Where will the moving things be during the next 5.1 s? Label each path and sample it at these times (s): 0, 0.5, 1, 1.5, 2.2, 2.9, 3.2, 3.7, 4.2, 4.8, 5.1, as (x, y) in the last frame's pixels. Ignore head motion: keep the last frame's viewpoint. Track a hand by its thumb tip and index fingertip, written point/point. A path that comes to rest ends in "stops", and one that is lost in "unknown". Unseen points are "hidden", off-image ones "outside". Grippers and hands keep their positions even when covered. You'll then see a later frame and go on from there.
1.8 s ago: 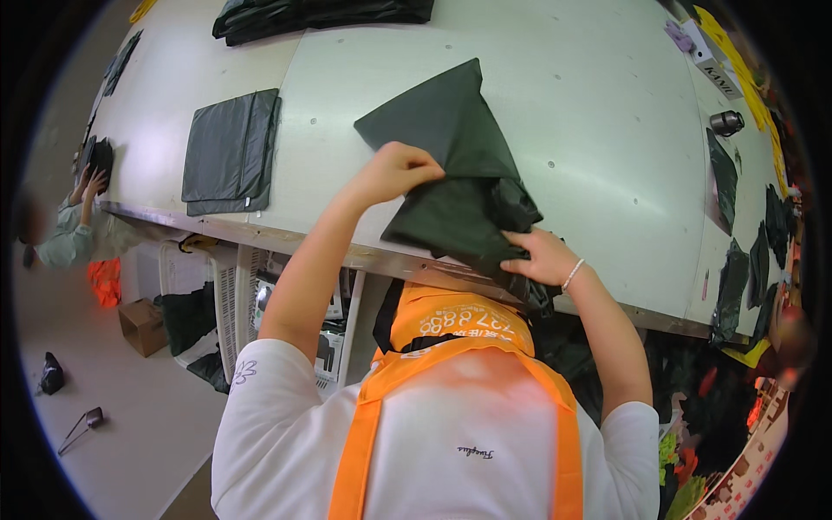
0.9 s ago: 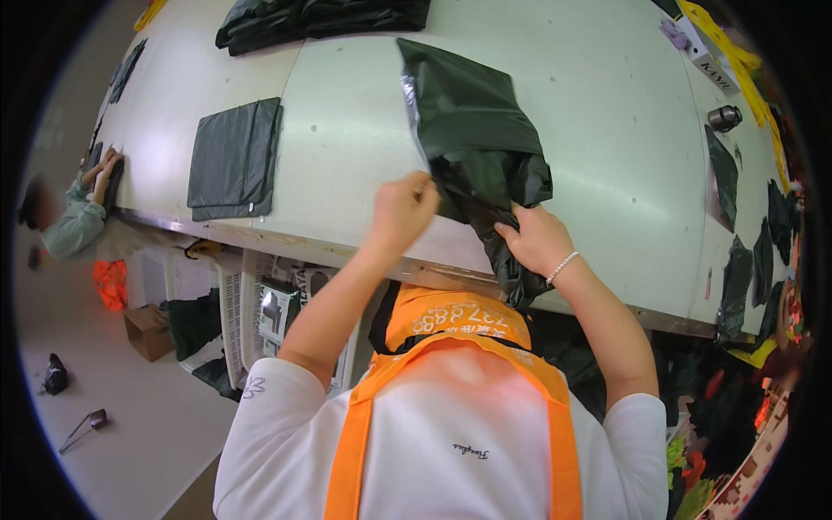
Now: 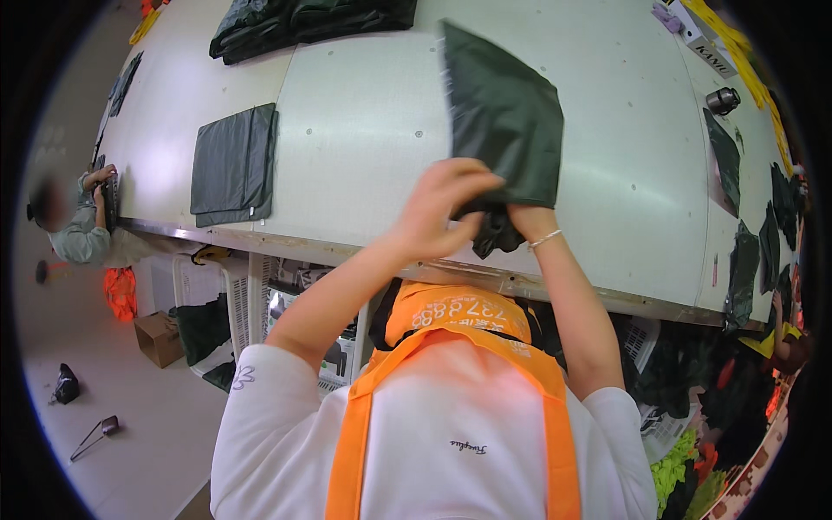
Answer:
dark green storage pouch with printed label: (502, 120) (496, 90) (467, 102) (484, 113) (483, 124) (507, 107) (508, 102) (522, 115) (516, 118) (509, 119) (502, 129)
folded dark green rain suit: (497, 227) (492, 180) (460, 179) (478, 189) (471, 196) (517, 159) (513, 134) (540, 135) (551, 139) (554, 164) (546, 171)
left hand: (473, 212)/(489, 183) (474, 199)/(475, 183) (483, 200)/(465, 176) (485, 217)/(474, 192) (454, 196)/(471, 178) (489, 192)/(484, 177) (504, 198)/(494, 194) (530, 144)/(584, 142) (533, 169)/(583, 156) (538, 187)/(561, 176) (532, 209)/(541, 196)
right hand: (493, 180)/(505, 152) (499, 117)/(508, 109) (465, 152)/(463, 145) (460, 124)/(479, 92) (457, 212)/(473, 173) (455, 179)/(458, 140) (518, 196)/(509, 191) (521, 195)/(511, 183) (547, 207)/(546, 197) (562, 206)/(571, 201) (564, 218)/(570, 210)

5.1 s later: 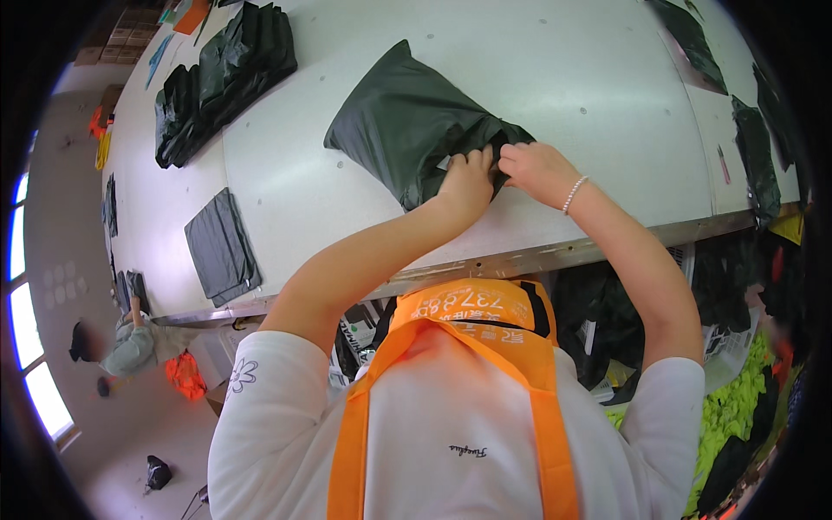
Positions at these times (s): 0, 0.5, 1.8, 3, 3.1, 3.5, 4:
dark green storage pouch with printed label: (410, 123) (421, 131) (431, 166) (407, 208) (409, 209) (415, 209) (419, 201)
folded dark green rain suit: (474, 143) (463, 168) hidden hidden hidden hidden hidden
left hand: (478, 187)/(484, 168) (434, 227)/(439, 163) (488, 210)/(498, 175) (466, 182)/(457, 152) (471, 183)/(461, 155) (480, 173)/(449, 140) (501, 208)/(483, 163)
right hand: (510, 184)/(512, 173) (505, 190)/(504, 187) (501, 227)/(504, 225) (487, 153)/(490, 152) (474, 150)/(478, 153) (518, 190)/(520, 180) (501, 205)/(507, 203)

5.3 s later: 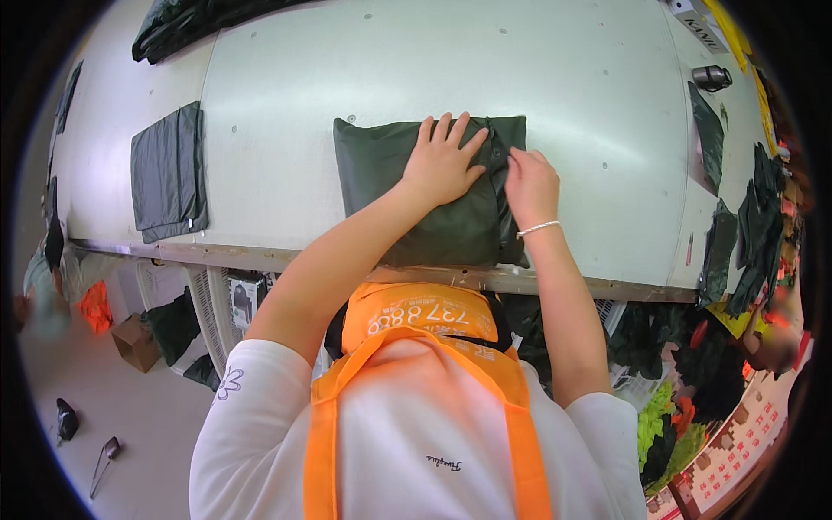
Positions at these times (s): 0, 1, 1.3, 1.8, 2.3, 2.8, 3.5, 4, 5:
dark green storage pouch with printed label: (429, 195) (438, 198) (437, 196) (436, 199) (438, 196) (439, 199) (437, 196) (445, 194) (307, 325)
left hand: (480, 166)/(482, 131) (490, 136)/(478, 123) (498, 153)/(480, 121) (481, 147)/(478, 114) (482, 136)/(474, 117) (475, 130)/(469, 117) (473, 112)/(469, 116) (470, 110)/(466, 113) (290, 361)/(255, 358)
right hand: (509, 164)/(508, 152) (498, 129)/(495, 116) (512, 168)/(511, 139) (496, 158)/(495, 156) (494, 121)/(490, 123) (486, 118)/(486, 122) (494, 124)/(481, 117) (507, 274)/(505, 269) (365, 295)/(379, 289)

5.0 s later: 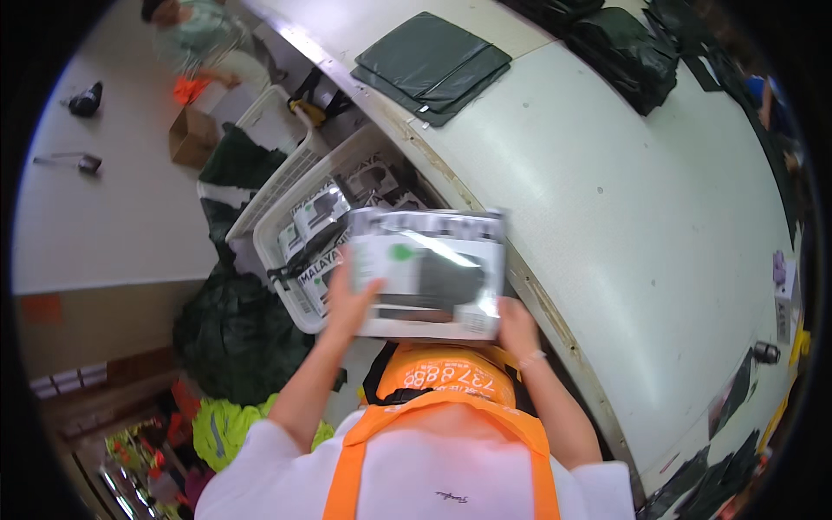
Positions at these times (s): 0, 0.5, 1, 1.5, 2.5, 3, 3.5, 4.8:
dark green rain pants: hidden hidden (509, 454) (517, 451) (688, 320) (618, 236) (651, 282) (672, 301)
left hand: (377, 282)/(345, 247) (379, 219)/(372, 190) (566, 377)/(598, 360) (561, 369)/(598, 364) (571, 351)/(569, 339) (573, 236)/(560, 200) (582, 185)/(572, 159) (614, 232)/(614, 205)
right hand: (497, 298)/(497, 306) (471, 363)/(472, 360) (483, 427)/(477, 426) (504, 448)/(502, 448) (616, 360)/(653, 336) (642, 387)/(651, 382) (723, 391)/(738, 368) (640, 203)/(645, 203)

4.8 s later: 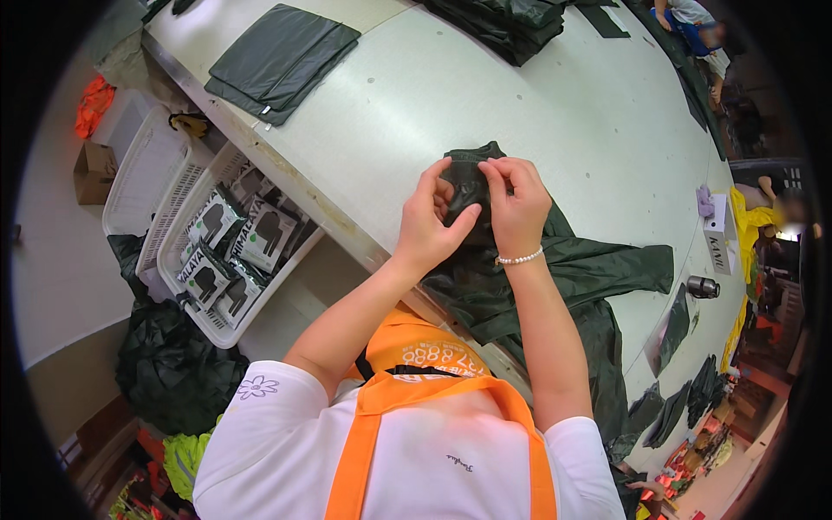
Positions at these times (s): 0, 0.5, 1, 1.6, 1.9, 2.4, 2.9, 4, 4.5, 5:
dark green rain pants: (546, 266) (549, 277) (533, 281) (553, 303) (496, 291) (489, 253) (520, 192) (470, 180) (526, 267) (603, 275)
left hand: (461, 202)/(458, 173) (466, 210)/(462, 172) (435, 215)/(435, 202) (434, 339)/(422, 332) (311, 208)/(317, 175) unknown
right hand: (485, 166)/(493, 165) (467, 192)/(477, 194) (468, 323)/(474, 335) (488, 273)/(493, 235) (565, 295)/(570, 257) (608, 322)/(610, 293) (564, 364)/(596, 333) (567, 242)/(583, 220) (616, 360)/(630, 366) (726, 340)/(720, 337)

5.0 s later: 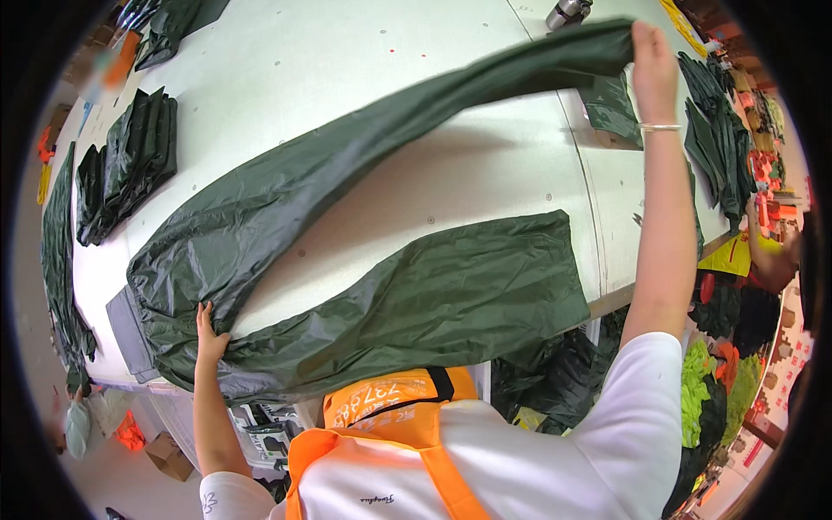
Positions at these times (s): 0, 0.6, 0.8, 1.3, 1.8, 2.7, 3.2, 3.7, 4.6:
dark green rain pants: (338, 227) (322, 220) (336, 238) (335, 305) (290, 335) (352, 189) (305, 209) (290, 243) (244, 308)
left hand: (223, 337)/(208, 303) (227, 339)/(210, 302) (227, 329)/(209, 297) (204, 388)/(221, 384) (184, 408)/(187, 394) (229, 308)/(205, 292) (224, 311)/(210, 296) (209, 338)/(179, 330) (167, 312)/(166, 314)
right hand: (631, 31)/(620, 37) (607, 30)/(605, 23) (590, 144)/(591, 136) (579, 292)/(588, 291) (629, 309)/(629, 276) (583, 141)/(580, 140) (601, 154)/(593, 151) (588, 189)/(593, 182) (262, 236)/(272, 227)

